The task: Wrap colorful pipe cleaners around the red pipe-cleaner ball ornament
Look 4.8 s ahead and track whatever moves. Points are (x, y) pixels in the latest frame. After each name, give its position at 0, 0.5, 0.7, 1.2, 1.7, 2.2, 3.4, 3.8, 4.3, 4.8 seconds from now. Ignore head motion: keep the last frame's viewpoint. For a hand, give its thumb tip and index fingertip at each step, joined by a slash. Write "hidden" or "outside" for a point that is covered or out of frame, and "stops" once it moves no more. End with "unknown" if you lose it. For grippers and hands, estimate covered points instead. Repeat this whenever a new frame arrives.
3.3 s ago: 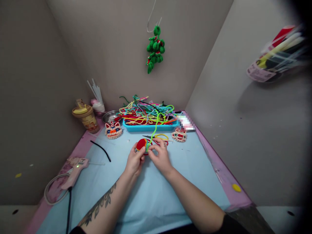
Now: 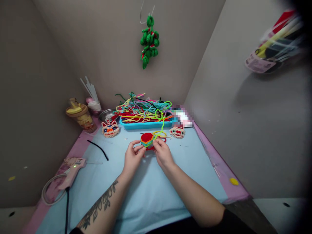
lime green pipe cleaner: (162, 126) (163, 129) (163, 128) (162, 130) (165, 133) (170, 137) stops
right hand: (153, 140)/(152, 145) (149, 143)/(150, 148) (149, 143)/(149, 148) (149, 146)/(152, 143) (147, 147)/(146, 146) (148, 147)/(146, 147) (148, 147)/(147, 148) (147, 147)/(146, 147) (148, 147)/(147, 148) (152, 145)/(150, 144)

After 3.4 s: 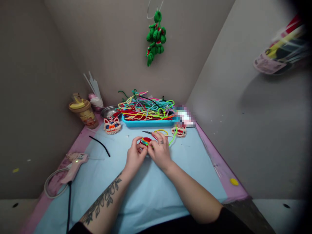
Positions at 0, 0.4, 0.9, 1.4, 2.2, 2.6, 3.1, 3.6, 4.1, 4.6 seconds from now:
lime green pipe cleaner: (174, 138) (174, 138) (174, 139) (174, 138) (170, 136) (170, 134) (169, 135) (168, 126) stops
left hand: (147, 148)/(142, 139) (147, 146)/(140, 138) (148, 147)/(140, 140) (146, 145)/(139, 138) (149, 148)/(143, 137) (143, 141)/(135, 134) (146, 143)/(138, 136) (146, 143)/(141, 136) stops
right hand: (150, 145)/(149, 146) (150, 144)/(148, 145) (150, 144)/(149, 145) (154, 143)/(152, 142) (154, 141)/(151, 137) (151, 143)/(147, 141) stops

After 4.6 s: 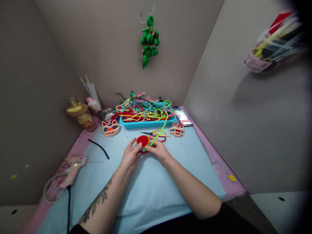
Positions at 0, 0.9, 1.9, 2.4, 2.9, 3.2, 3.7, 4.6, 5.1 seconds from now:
lime green pipe cleaner: (163, 127) (157, 125) (155, 126) (155, 126) (154, 126) (154, 126) (155, 126) (152, 125) (160, 125)
right hand: (145, 147)/(143, 143) (147, 146)/(147, 144) (146, 146)/(147, 147) (146, 146)/(145, 147) (147, 146)/(146, 146) (146, 145)/(146, 145) (147, 145)/(146, 146) (147, 145)/(145, 144) (152, 139)/(151, 140)

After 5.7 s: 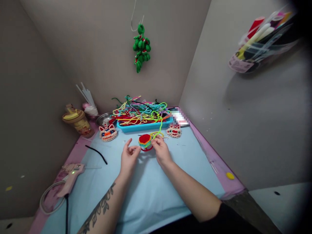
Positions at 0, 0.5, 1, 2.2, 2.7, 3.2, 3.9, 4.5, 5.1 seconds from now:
lime green pipe cleaner: (160, 127) (160, 129) (161, 130) (163, 133) (163, 131) (165, 132) (161, 129) stops
right hand: (152, 140)/(152, 144) (147, 143)/(149, 149) (147, 144)/(148, 147) (143, 147)/(144, 151) (143, 148)/(145, 151) (147, 145)/(148, 146) (148, 143)/(149, 148) (147, 143)/(149, 149) (146, 144)/(148, 150)

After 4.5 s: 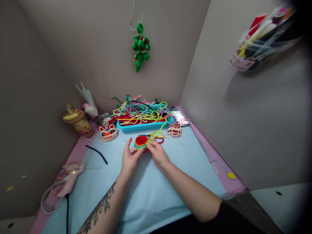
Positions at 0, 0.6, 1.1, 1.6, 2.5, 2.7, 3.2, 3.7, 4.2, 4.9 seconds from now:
lime green pipe cleaner: (161, 129) (161, 129) (161, 130) (162, 129) (164, 128) (158, 127) (159, 129) (159, 130) (158, 130) (161, 139)
right hand: (147, 143)/(149, 149) (146, 144)/(148, 150) (145, 146)/(148, 152) (148, 143)/(150, 149) (151, 142)/(154, 147) (148, 144)/(151, 149) (146, 146)/(149, 150) (145, 147)/(148, 150) (145, 147)/(149, 150) (169, 132)/(168, 124)

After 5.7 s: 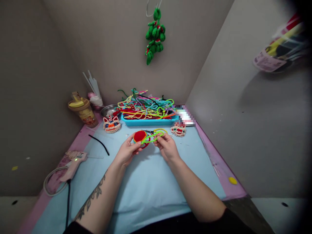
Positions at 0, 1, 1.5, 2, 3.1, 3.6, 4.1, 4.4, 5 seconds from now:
red pipe-cleaner ornament with colorful bands: (141, 138) (148, 145) (146, 143) (148, 144) (141, 136) (135, 135) (135, 135) (141, 138) (143, 138)
lime green pipe cleaner: (156, 136) (156, 144) (155, 142) (157, 144) (152, 131) (140, 135) (138, 149) (145, 167) (159, 149)
left hand: (143, 143)/(139, 133) (147, 149)/(149, 140) (145, 146)/(146, 139) (146, 149)/(149, 140) (144, 141)/(142, 138) (138, 138)/(137, 138) (139, 138)/(137, 136) (147, 143)/(142, 135) (148, 144)/(143, 136)
right hand: (158, 136)/(159, 136) (155, 143)/(155, 141) (157, 138)/(154, 135) (157, 141)/(157, 141) (142, 150)/(139, 150) (140, 156)/(138, 160) (141, 175)/(142, 174) (152, 144)/(149, 142) (152, 143)/(149, 143)

